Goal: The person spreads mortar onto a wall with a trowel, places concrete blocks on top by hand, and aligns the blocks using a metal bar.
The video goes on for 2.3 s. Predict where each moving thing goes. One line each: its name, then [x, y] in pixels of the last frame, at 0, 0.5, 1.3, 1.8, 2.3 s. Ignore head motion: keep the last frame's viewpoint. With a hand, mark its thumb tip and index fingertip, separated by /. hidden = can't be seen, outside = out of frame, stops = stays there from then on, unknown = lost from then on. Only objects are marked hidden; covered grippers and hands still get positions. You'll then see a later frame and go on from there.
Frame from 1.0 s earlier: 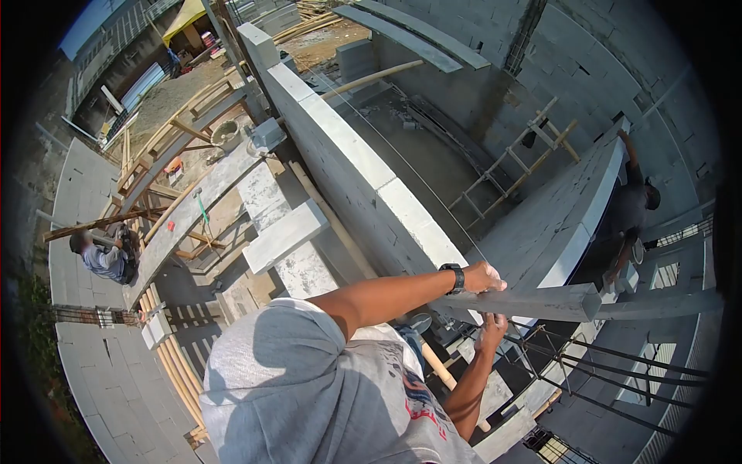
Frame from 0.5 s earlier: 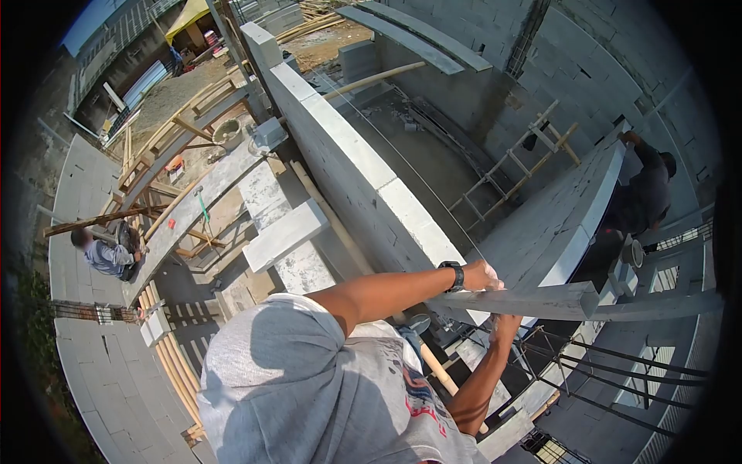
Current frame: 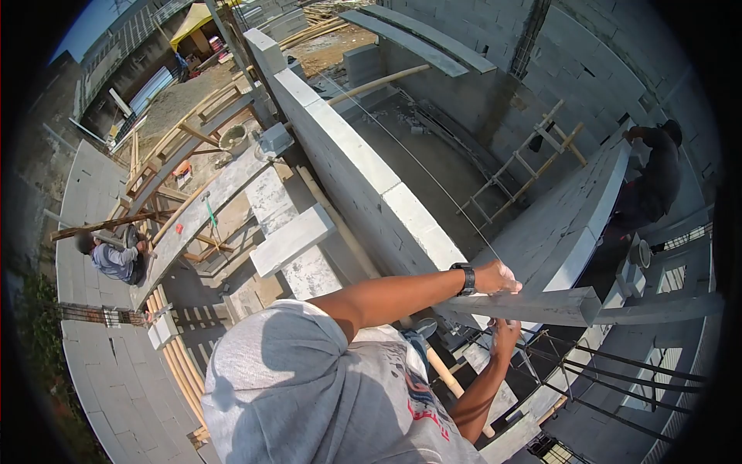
thin white guide string: [421, 167] [438, 198] [445, 199] [430, 196] [431, 193]
left hand: [520, 287]/[509, 293] [508, 291]/[497, 294] [510, 290]/[498, 294] [504, 290]/[497, 294] [505, 278]/[503, 283]
right hand: [498, 310]/[500, 307] [495, 317]/[491, 318] [519, 303]/[512, 306] [504, 303]/[496, 305] [501, 317]/[492, 321]

